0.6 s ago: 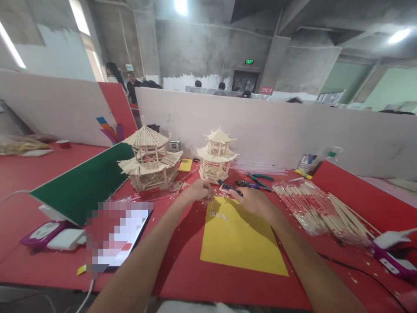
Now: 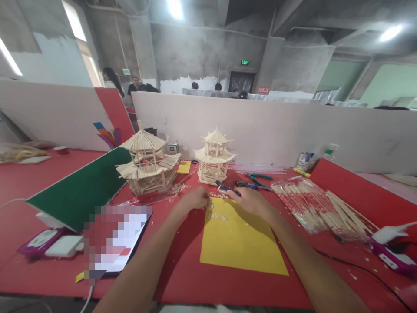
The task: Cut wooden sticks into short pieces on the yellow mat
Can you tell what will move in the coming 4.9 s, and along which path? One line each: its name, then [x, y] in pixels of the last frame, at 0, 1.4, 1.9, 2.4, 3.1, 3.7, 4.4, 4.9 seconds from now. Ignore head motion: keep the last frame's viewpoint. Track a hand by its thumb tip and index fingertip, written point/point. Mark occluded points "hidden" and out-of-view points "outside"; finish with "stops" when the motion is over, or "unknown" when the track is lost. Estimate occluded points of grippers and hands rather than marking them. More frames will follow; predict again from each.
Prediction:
blue-handled cutters: [227, 189] [224, 193] [221, 196] [227, 192] [247, 209] [256, 211] stops
left hand: [210, 204]/[208, 206] [213, 194]/[216, 192] [202, 194]/[208, 193] [188, 193]/[192, 195] [206, 203]/[210, 206] [209, 209]/[215, 212] [213, 211]/[218, 212] [208, 207]/[215, 208]
right hand: [228, 192]/[235, 200] [221, 196]/[229, 202] [215, 198]/[225, 198] [226, 195]/[235, 196] [241, 206]/[243, 196] [240, 205]/[242, 195] [239, 205]/[242, 196] [230, 198]/[232, 193]

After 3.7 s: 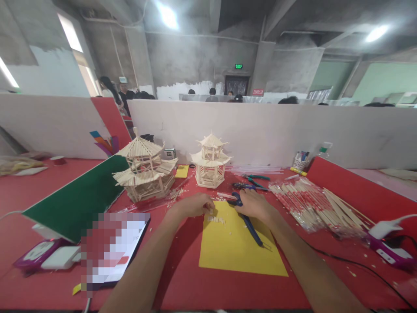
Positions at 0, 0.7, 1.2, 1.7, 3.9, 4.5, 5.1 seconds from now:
right hand: [239, 207]/[241, 197] [238, 207]/[240, 197] [229, 200]/[230, 195] [219, 213]/[218, 211] [287, 186]/[285, 181] [283, 177]/[282, 170] [231, 192]/[229, 193]

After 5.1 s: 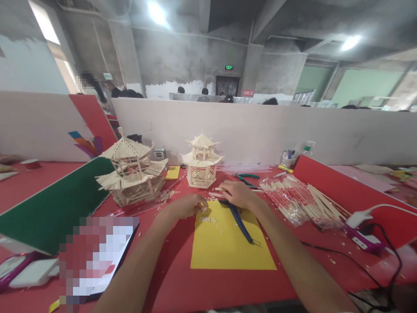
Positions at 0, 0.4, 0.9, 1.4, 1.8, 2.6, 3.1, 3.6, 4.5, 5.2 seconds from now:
long wooden stick: hidden hidden hidden hidden hidden hidden hidden hidden [208, 188] [268, 156]
left hand: [198, 210]/[207, 211] [197, 211]/[206, 213] [202, 213]/[209, 213] [207, 214]/[209, 217] [201, 211]/[206, 214] [203, 211]/[207, 213] [209, 201]/[213, 194] [203, 181]/[201, 185] [204, 181]/[205, 181] [191, 173]/[192, 174]
right hand: [222, 192]/[220, 192] [220, 197]/[219, 198] [220, 198]/[221, 200] [221, 198]/[222, 200] [221, 198]/[222, 200] [220, 198]/[221, 200] [217, 198]/[216, 201] [224, 189]/[225, 194] [218, 191]/[217, 198] [266, 163]/[262, 171]

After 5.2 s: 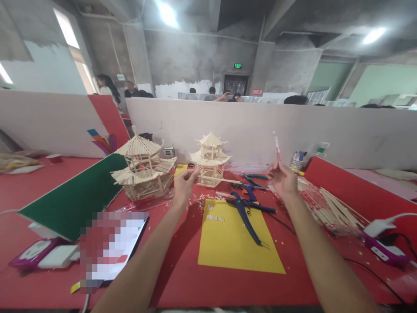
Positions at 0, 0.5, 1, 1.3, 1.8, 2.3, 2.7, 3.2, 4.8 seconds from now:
long wooden stick: [278, 156] [221, 188] [223, 187] [224, 186] [225, 184] [224, 184] [233, 188] [232, 197] [239, 223]
long wooden stick: hidden hidden hidden hidden hidden hidden [232, 191] [231, 198] [236, 224]
clear plastic wrapper with red print: [277, 146] [213, 185] hidden hidden hidden [113, 210] [127, 207] stops
left hand: [200, 171]/[200, 172] [213, 179]/[216, 179] [225, 199]/[225, 196] [221, 195]/[223, 195] [145, 197]/[147, 197] [151, 196]/[149, 196] [208, 202]/[211, 200] [209, 209]/[213, 208] unknown
right hand: [276, 163]/[272, 172] [228, 194]/[231, 204] [226, 196]/[226, 200] [226, 195]/[227, 199] [229, 191]/[230, 198] [229, 192]/[228, 198] [229, 189]/[227, 169] [224, 196]/[229, 169] [237, 222]/[222, 201]

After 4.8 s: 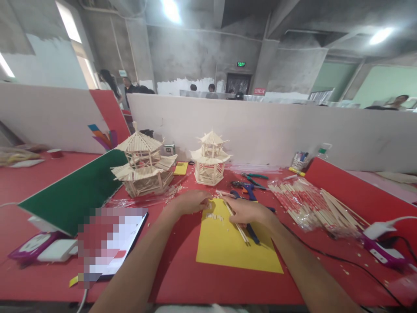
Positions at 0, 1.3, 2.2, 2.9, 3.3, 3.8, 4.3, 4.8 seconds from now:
long wooden stick: [238, 222] [238, 223] [233, 209] [236, 176] [234, 174] [234, 174] [238, 175] [239, 174]
right hand: [236, 221]/[221, 199] [236, 216]/[234, 214] [233, 206]/[235, 210] [224, 187]/[226, 184] [225, 186]/[225, 184] [221, 191]/[223, 187] [227, 185]/[229, 181] [226, 185]/[229, 181]

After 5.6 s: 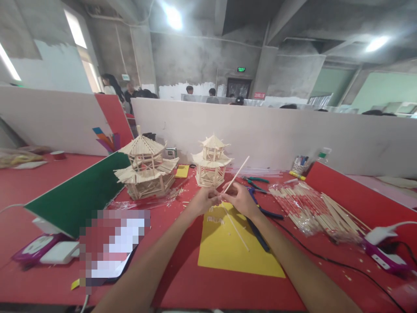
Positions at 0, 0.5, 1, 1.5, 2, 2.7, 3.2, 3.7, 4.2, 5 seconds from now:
blue-handled cutters: [250, 221] [250, 221] [250, 221] [250, 221] [250, 221] [250, 221] [248, 205] [247, 195] [231, 196] [226, 199]
long wooden stick: [236, 176] [235, 176] [236, 177] [236, 178] [237, 179] [231, 175] [215, 168] [216, 168] [218, 168] [218, 173]
left hand: [224, 198]/[221, 202] [224, 199]/[223, 193] [223, 199]/[221, 196] [222, 199]/[222, 192] [222, 199]/[221, 196] [222, 199]/[218, 193] [217, 192]/[210, 187] [216, 192]/[209, 187] [215, 194]/[206, 188] [215, 200]/[205, 190]

